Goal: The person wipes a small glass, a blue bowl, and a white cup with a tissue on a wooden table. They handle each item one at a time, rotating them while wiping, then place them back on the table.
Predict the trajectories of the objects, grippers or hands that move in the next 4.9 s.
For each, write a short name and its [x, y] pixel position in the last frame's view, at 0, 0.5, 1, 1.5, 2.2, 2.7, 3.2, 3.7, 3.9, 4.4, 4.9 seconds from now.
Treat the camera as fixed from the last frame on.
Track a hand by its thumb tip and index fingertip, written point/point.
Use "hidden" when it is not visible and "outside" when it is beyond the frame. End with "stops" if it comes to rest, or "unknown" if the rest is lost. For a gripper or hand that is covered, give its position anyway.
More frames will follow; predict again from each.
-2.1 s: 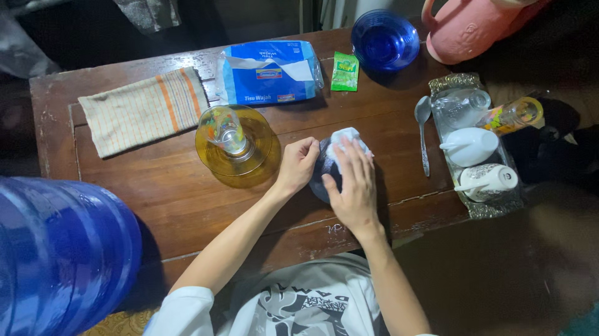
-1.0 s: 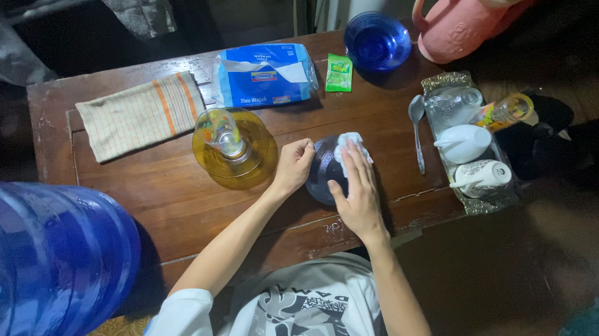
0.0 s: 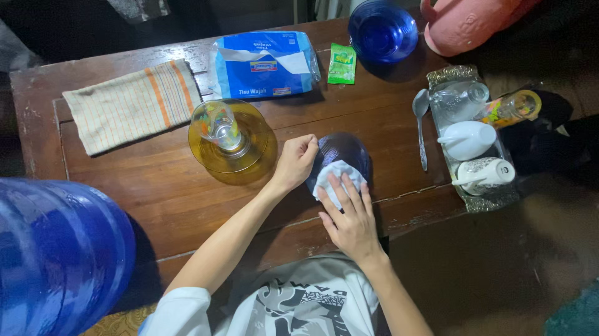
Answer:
translucent blue glass bowl: [339, 167] [339, 166] [336, 168] [319, 189] [280, 243] [267, 263] [243, 240] [214, 233] [206, 220] [203, 198] [297, 214]
crumpled white tissue: [338, 181] [365, 176] [345, 137] [363, 175] [294, 266] [271, 231] [243, 254] [233, 187] [210, 195] [232, 203] [310, 178]
left hand: [317, 139]/[311, 155] [315, 138]/[308, 153] [315, 139]/[311, 154] [303, 178]/[287, 180] [246, 237]/[253, 216] [246, 259]/[239, 227] [217, 244]/[206, 215] [204, 229]/[191, 199] [193, 216]/[181, 186] [176, 204]/[166, 175] [264, 207]/[265, 177]
right hand: [322, 214]/[318, 188] [342, 208]/[361, 174] [322, 177]/[333, 143] [349, 187]/[348, 169] [297, 286]/[284, 280] [272, 256]/[266, 229] [259, 265]/[241, 256] [245, 192]/[234, 181] [222, 203]/[208, 189] [246, 220]/[225, 204] [308, 188]/[305, 176]

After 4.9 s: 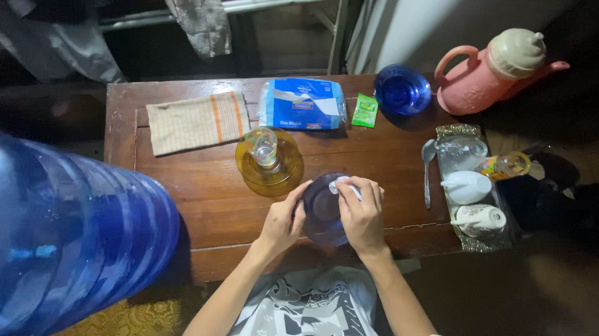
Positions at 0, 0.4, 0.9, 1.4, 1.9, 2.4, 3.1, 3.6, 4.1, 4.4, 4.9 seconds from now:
translucent blue glass bowl: [330, 208] [349, 200] [384, 191] [395, 194] [409, 194] [409, 194] [409, 194] [399, 196] [376, 155] stops
crumpled white tissue: [342, 186] [353, 220] [415, 223] [416, 218] [492, 252] [503, 250] [506, 247] [465, 231] [424, 215] [401, 206] hidden
white cup with dark pattern: [480, 220] [480, 220] [480, 220] [480, 220] [480, 220] [470, 221] [458, 213] [372, 178] [354, 179] [363, 190] [372, 201]
left hand: [303, 204]/[307, 181] [320, 196]/[324, 178] [350, 187]/[353, 170] [361, 189]/[365, 171] [414, 194]/[425, 186] [473, 227]/[476, 217] [454, 212]/[457, 205] [360, 179]/[363, 182] [335, 182]/[339, 190] [343, 186]/[344, 196] [358, 196]/[350, 201]
right hand: [339, 194]/[338, 183] [351, 229]/[351, 218] [417, 220]/[417, 205] [409, 210]/[412, 210] [484, 237]/[493, 233] [483, 238]/[506, 228] [488, 231]/[502, 229] [407, 206]/[412, 215] [405, 159]/[404, 164] [388, 203]/[395, 179] [394, 201]/[398, 192]

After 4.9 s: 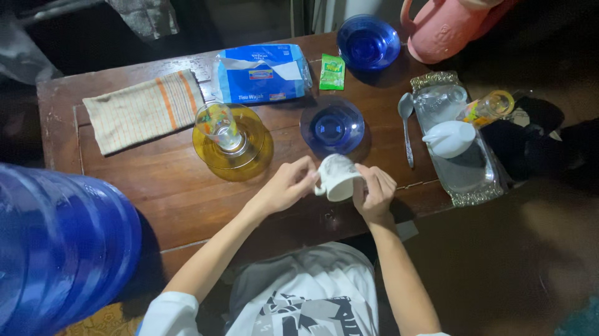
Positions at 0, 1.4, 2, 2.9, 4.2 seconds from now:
crumpled white tissue: hidden [344, 179] [330, 184] [347, 177] [336, 174]
white cup with dark pattern: [339, 177] [331, 183] [326, 179] [329, 182] [324, 180]
left hand: [316, 174]/[310, 180] [318, 207]/[308, 198] stops
right hand: [355, 173]/[358, 163] [340, 196]/[339, 175] [327, 195]/[325, 175] [341, 200]/[347, 172] [336, 209]/[329, 176]

